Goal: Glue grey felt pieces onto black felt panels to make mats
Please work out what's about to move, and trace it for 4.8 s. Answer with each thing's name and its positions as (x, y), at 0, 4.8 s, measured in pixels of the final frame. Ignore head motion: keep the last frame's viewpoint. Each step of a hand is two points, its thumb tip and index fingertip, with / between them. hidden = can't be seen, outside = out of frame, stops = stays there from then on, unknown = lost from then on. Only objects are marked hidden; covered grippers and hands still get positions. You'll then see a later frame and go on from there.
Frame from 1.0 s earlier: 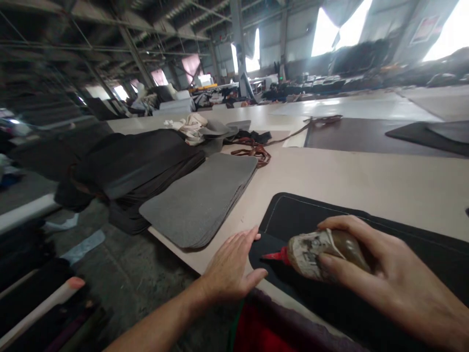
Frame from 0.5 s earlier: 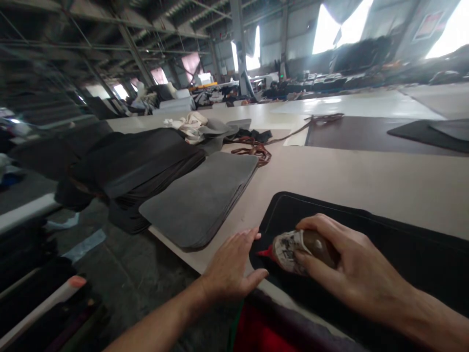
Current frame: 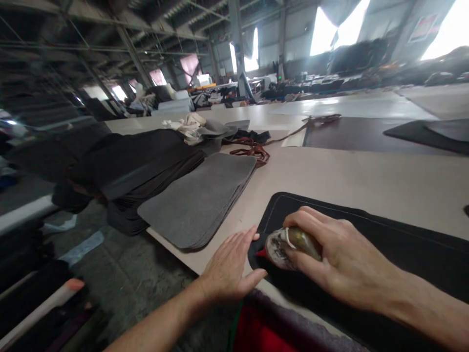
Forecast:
left hand: (262, 273)/(257, 229) (203, 234)/(204, 229)

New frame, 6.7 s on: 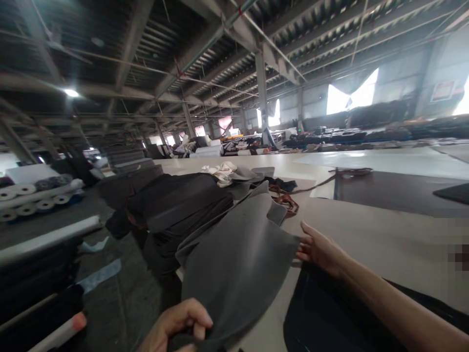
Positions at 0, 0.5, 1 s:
left hand: (191, 340)/(202, 324) (200, 301)/(195, 292) (204, 295)/(193, 291)
right hand: (298, 224)/(299, 231) (285, 243)/(279, 232) (277, 215)/(276, 220)

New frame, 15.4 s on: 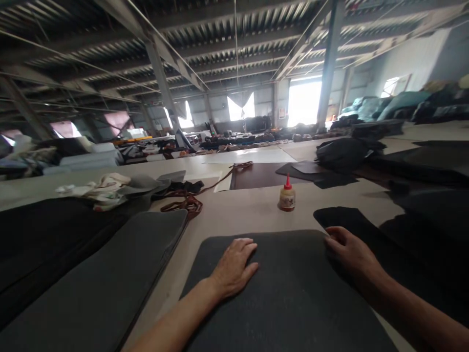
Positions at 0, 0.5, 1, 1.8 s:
grey felt piece: (278, 293) (274, 296) (268, 296) (268, 297)
left hand: (255, 263)/(258, 249) (267, 262)/(267, 243) (271, 257)/(260, 235) (273, 279)/(269, 252)
right hand: (324, 236)/(324, 232) (299, 257)/(296, 237) (309, 271)/(324, 245) (294, 268)/(297, 245)

